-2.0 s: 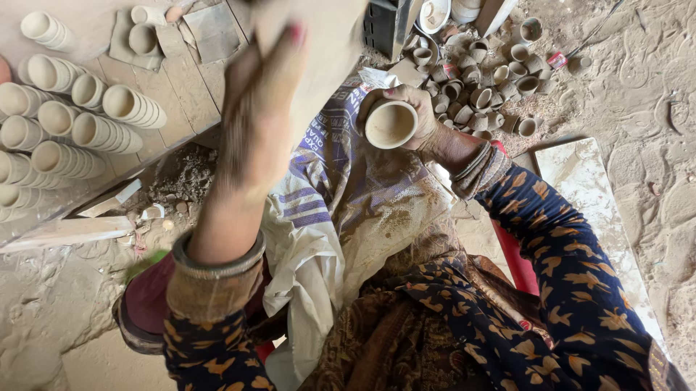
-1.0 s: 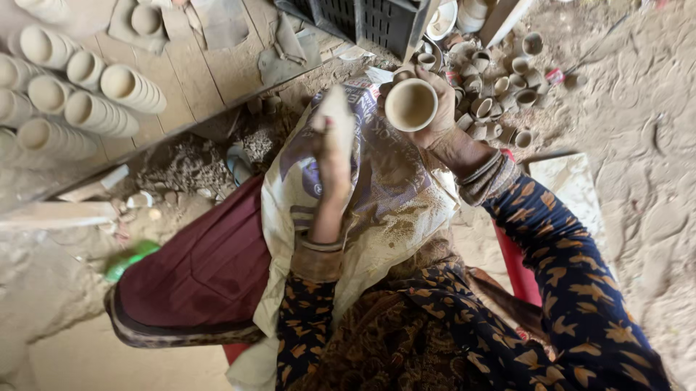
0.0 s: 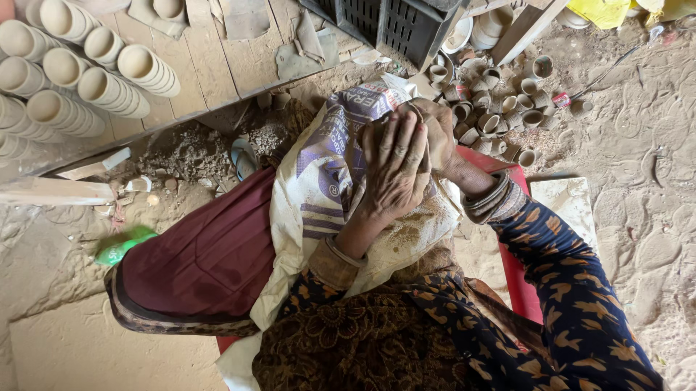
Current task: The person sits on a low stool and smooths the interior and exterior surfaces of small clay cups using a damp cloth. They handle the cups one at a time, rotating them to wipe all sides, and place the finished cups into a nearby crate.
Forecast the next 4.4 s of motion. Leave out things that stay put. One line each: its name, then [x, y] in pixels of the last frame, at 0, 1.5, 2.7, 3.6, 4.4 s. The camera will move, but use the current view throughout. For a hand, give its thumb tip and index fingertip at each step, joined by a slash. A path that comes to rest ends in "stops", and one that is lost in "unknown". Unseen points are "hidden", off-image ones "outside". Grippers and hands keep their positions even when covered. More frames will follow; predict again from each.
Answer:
small clay cup: [413, 117] [413, 142] [407, 140] [427, 120] [407, 118]
beige smoothing cloth: [375, 133] [396, 121] [335, 117] [405, 138] [408, 133]
left hand: [416, 152]/[412, 118] [405, 149]/[396, 107] [332, 137]/[340, 135] [424, 176]/[430, 144] [436, 170]/[441, 140]
right hand: [416, 114]/[409, 105] [405, 128]/[405, 107] [411, 164]/[402, 119] [438, 88]/[411, 102] [420, 105]/[408, 108]

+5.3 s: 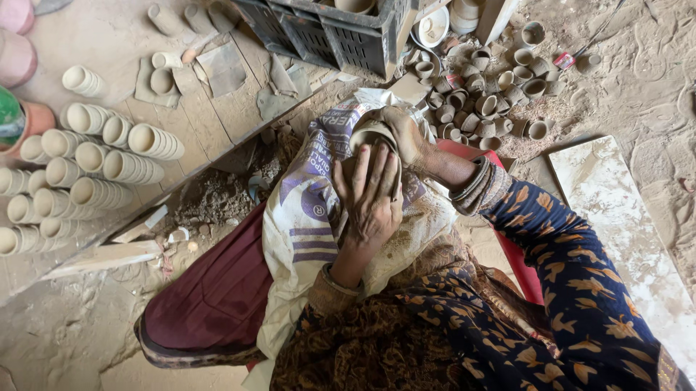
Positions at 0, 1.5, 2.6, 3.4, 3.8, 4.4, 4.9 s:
small clay cup: [374, 135] [356, 145] [363, 152] [361, 147] [373, 164] [362, 151] [385, 138]
beige smoothing cloth: [362, 153] [347, 167] [366, 174] [356, 174] [339, 176] [362, 175] [374, 174]
left hand: [399, 183]/[395, 156] [371, 170]/[363, 152] [372, 174]/[366, 159] [375, 176]/[369, 171] [365, 171]/[362, 160] [363, 174]/[365, 166] [386, 187]/[389, 171]
right hand: [377, 129]/[370, 127] [351, 132]/[345, 142] [371, 139]/[359, 139] [370, 137]/[361, 140] [364, 146]/[361, 138] [360, 140]/[350, 145] [377, 135]/[374, 125]

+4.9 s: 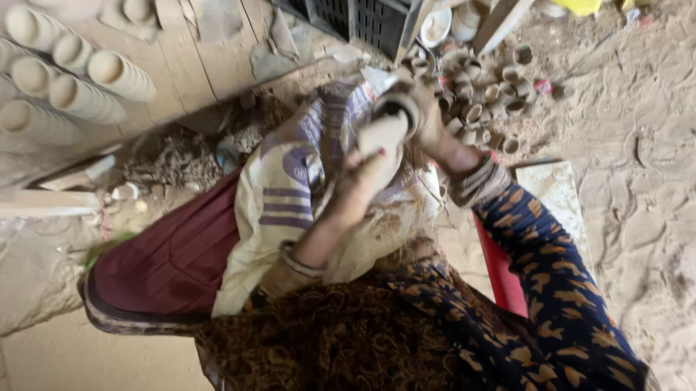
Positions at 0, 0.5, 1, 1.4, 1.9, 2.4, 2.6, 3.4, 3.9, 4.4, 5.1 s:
small clay cup: [396, 113] [412, 120] [377, 107] [373, 116] [373, 115] [393, 116] [407, 121] [384, 143] [377, 145] [387, 154] [372, 148]
beige smoothing cloth: [381, 147] [316, 142] [308, 141] [316, 137] [321, 141] [327, 146] [331, 146] [366, 152] [365, 153] [363, 162] [372, 178]
left hand: [392, 162]/[396, 147] [301, 139]/[310, 128] [302, 144]/[318, 132] [275, 142]/[294, 120] [301, 145]/[319, 125] [301, 151]/[316, 134] [306, 150]/[321, 135] [386, 160]/[386, 144] [383, 162]/[380, 165] [383, 168]/[379, 157] [376, 160]/[379, 151]
right hand: [388, 109]/[387, 98] [428, 84]/[392, 106] [364, 137]/[365, 119] [358, 134]/[358, 118] [356, 139]/[359, 120] [407, 81]/[383, 98] [408, 81]/[385, 116] [383, 122]/[376, 121] [374, 144]/[365, 125] [380, 134]/[370, 129] [376, 131]/[361, 132]

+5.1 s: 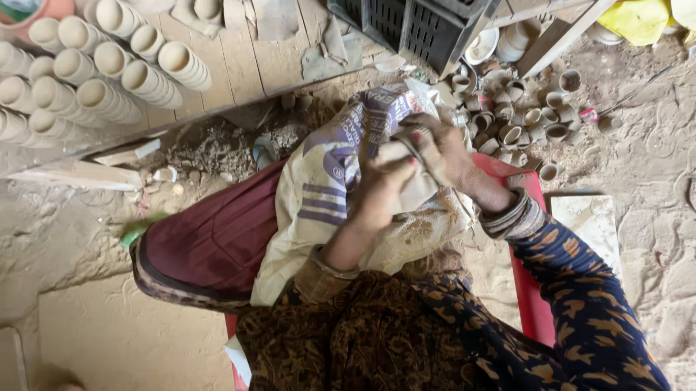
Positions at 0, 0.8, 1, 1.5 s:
small clay cup: [413, 150] [426, 163] [415, 161] [415, 170]
left hand: [414, 162]/[418, 155] [425, 172]/[424, 164] [420, 167]/[419, 159] [424, 179]/[419, 169]
right hand: [421, 133]/[404, 133] [421, 138]/[411, 137] [418, 141]/[403, 143] [413, 153]/[410, 142]

